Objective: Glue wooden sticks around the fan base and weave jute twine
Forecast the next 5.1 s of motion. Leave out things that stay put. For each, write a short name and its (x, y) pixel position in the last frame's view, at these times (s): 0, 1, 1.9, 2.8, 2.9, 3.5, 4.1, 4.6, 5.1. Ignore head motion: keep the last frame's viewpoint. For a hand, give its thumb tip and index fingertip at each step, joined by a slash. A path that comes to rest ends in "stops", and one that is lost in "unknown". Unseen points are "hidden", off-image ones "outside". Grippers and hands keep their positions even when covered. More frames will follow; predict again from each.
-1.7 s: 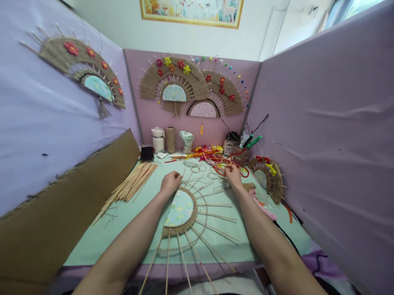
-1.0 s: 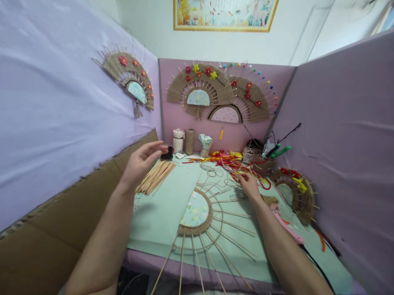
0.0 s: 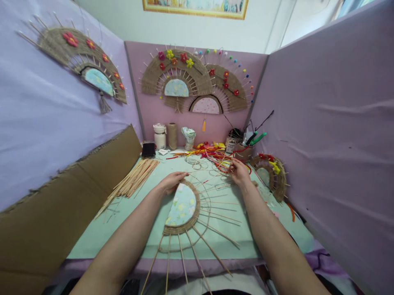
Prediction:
unfinished fan with bare wooden spokes: (187, 206) (187, 207) (187, 207) (185, 208) (186, 207) (184, 208) (183, 208) (179, 202) (178, 196)
loose jute twine strand: (211, 169) (201, 165) (203, 163) (205, 169) stops
left hand: (189, 174)/(189, 176) (188, 168)/(189, 174) (186, 167)/(188, 173) (185, 169)/(188, 171) (185, 170)/(188, 171) (189, 173)/(187, 174) (188, 172)/(185, 175) (180, 168)/(179, 168) (174, 164)/(174, 165)
right hand: (231, 160)/(233, 160) (198, 164)/(200, 166) (204, 154)/(210, 157) (216, 175)/(218, 178) (216, 176)/(218, 179) (218, 168)/(219, 171) (220, 163)/(221, 168) (218, 167)/(219, 171) (216, 167)/(211, 179)

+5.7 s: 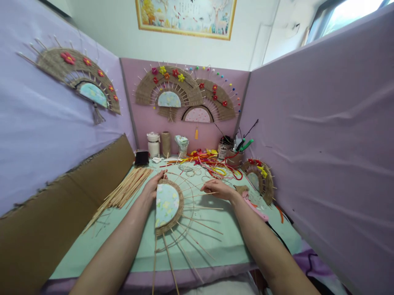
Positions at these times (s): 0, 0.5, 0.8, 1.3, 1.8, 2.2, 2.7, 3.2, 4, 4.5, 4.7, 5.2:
unfinished fan with bare wooden spokes: (171, 205) (171, 206) (173, 207) (178, 197) (169, 188) (167, 186) (165, 181) (166, 181) (164, 180) (161, 178) stops
left hand: (164, 171)/(166, 170) (164, 171)/(169, 170) (165, 172)/(170, 171) (173, 183)/(178, 181) (167, 180)/(170, 178) (165, 178)/(169, 174) (161, 173)/(165, 168) (161, 173)/(165, 167) (160, 172)/(162, 167) (157, 171)/(158, 166) stops
right hand: (204, 185)/(202, 190) (204, 186)/(203, 193) (204, 183)/(203, 192) (208, 176)/(208, 186) (212, 171)/(209, 178) (212, 171)/(211, 174) (210, 171)/(203, 181) (213, 169)/(203, 182) (210, 173)/(203, 179) (210, 172)/(209, 178) (211, 172)/(209, 178) (207, 176)/(199, 183)

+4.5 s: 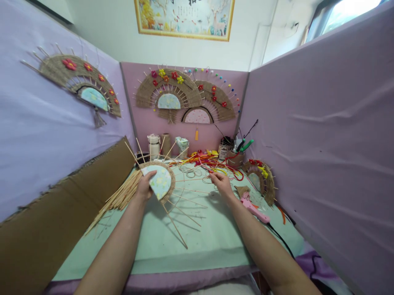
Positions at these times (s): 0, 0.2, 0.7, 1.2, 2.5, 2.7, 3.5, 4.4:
unfinished fan with bare wooden spokes: (161, 179) (161, 180) (161, 177) (165, 175) (156, 170) (155, 170) (173, 168) (167, 171)
left hand: (157, 172)/(158, 168) (157, 172)/(158, 169) (156, 171)/(157, 168) (172, 177)/(176, 171) (167, 174)/(170, 167) (166, 174)/(169, 166) (187, 175)/(191, 167) (181, 177)/(182, 167)
right hand: (210, 173)/(209, 179) (211, 173)/(210, 178) (207, 177)/(199, 184) (207, 176)/(204, 182) (208, 176)/(205, 180) (210, 175)/(204, 179) (203, 182)/(203, 182) (201, 186)/(199, 187)

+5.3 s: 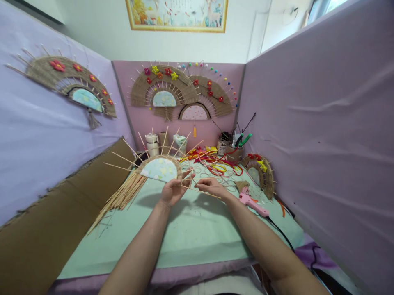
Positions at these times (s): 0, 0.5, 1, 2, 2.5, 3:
unfinished fan with bare wooden spokes: (160, 167) (153, 166) (152, 165) (157, 170) (165, 187) (165, 187)
small jute fan with red and yellow flowers: (259, 173) (259, 173) (259, 173) (260, 171) (253, 163) (198, 150)
left hand: (181, 181)/(189, 169) (176, 178)/(181, 167) (177, 178)/(182, 168) (181, 180)/(185, 173) (177, 190)/(181, 208) (115, 118)/(98, 114)
right hand: (196, 185)/(196, 188) (207, 174)/(208, 177) (205, 179)/(206, 182) (258, 165)/(259, 164) (260, 157)/(259, 156) (211, 147)/(212, 144)

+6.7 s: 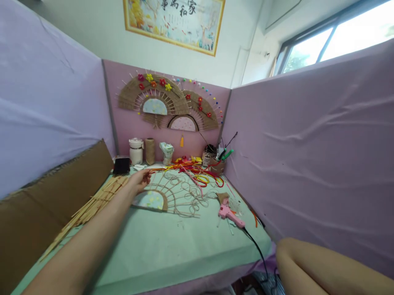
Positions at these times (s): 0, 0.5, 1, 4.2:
left hand: (149, 168)/(150, 169) (148, 169)/(145, 170) (149, 179)/(151, 179) (147, 183)/(149, 181)

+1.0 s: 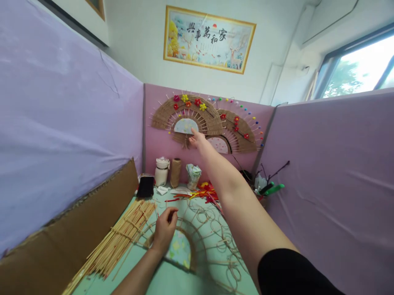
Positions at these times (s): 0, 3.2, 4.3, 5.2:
unfinished fan with bare wooden spokes: (179, 244) (179, 244) (188, 213) (166, 211)
loose jute twine strand: (223, 244) (223, 244) (223, 244) (224, 236)
left hand: (176, 213)/(178, 212) (174, 220)/(176, 217) (190, 227)/(185, 221) (171, 217)/(170, 209)
right hand: (190, 127)/(192, 129) outside (193, 233)/(201, 206) (246, 214)/(241, 210)

